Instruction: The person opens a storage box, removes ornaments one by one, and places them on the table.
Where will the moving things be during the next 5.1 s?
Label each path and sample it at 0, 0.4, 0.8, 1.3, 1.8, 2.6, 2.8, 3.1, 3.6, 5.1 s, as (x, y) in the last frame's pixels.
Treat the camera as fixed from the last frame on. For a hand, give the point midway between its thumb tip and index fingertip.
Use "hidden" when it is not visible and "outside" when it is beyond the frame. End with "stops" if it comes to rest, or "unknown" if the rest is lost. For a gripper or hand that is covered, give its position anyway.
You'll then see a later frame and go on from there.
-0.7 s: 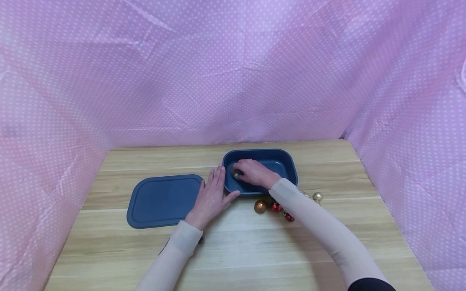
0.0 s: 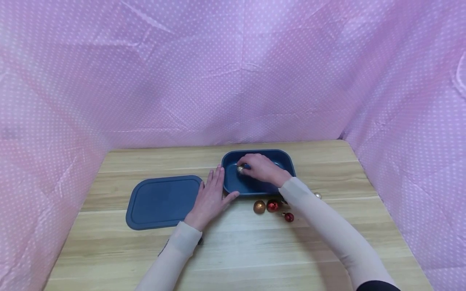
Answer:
small gold ball ornament: (240, 170) (244, 166) (247, 165) (251, 165) (257, 168) (268, 171) (272, 173) (277, 177) (282, 184) (276, 211)
right hand: (237, 169) (241, 166) (244, 165) (248, 166) (254, 169) (266, 174) (270, 175) (275, 179) (281, 187) (276, 215)

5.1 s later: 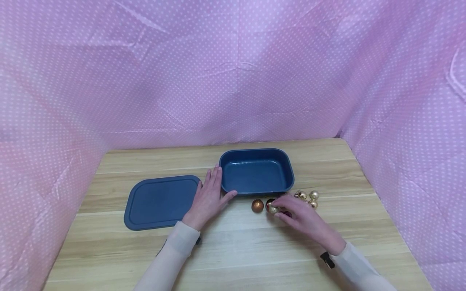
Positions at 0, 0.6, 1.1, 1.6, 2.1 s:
small gold ball ornament: (273, 209) (269, 217) (267, 220) stops
right hand: (274, 214) (269, 220) (266, 224) stops

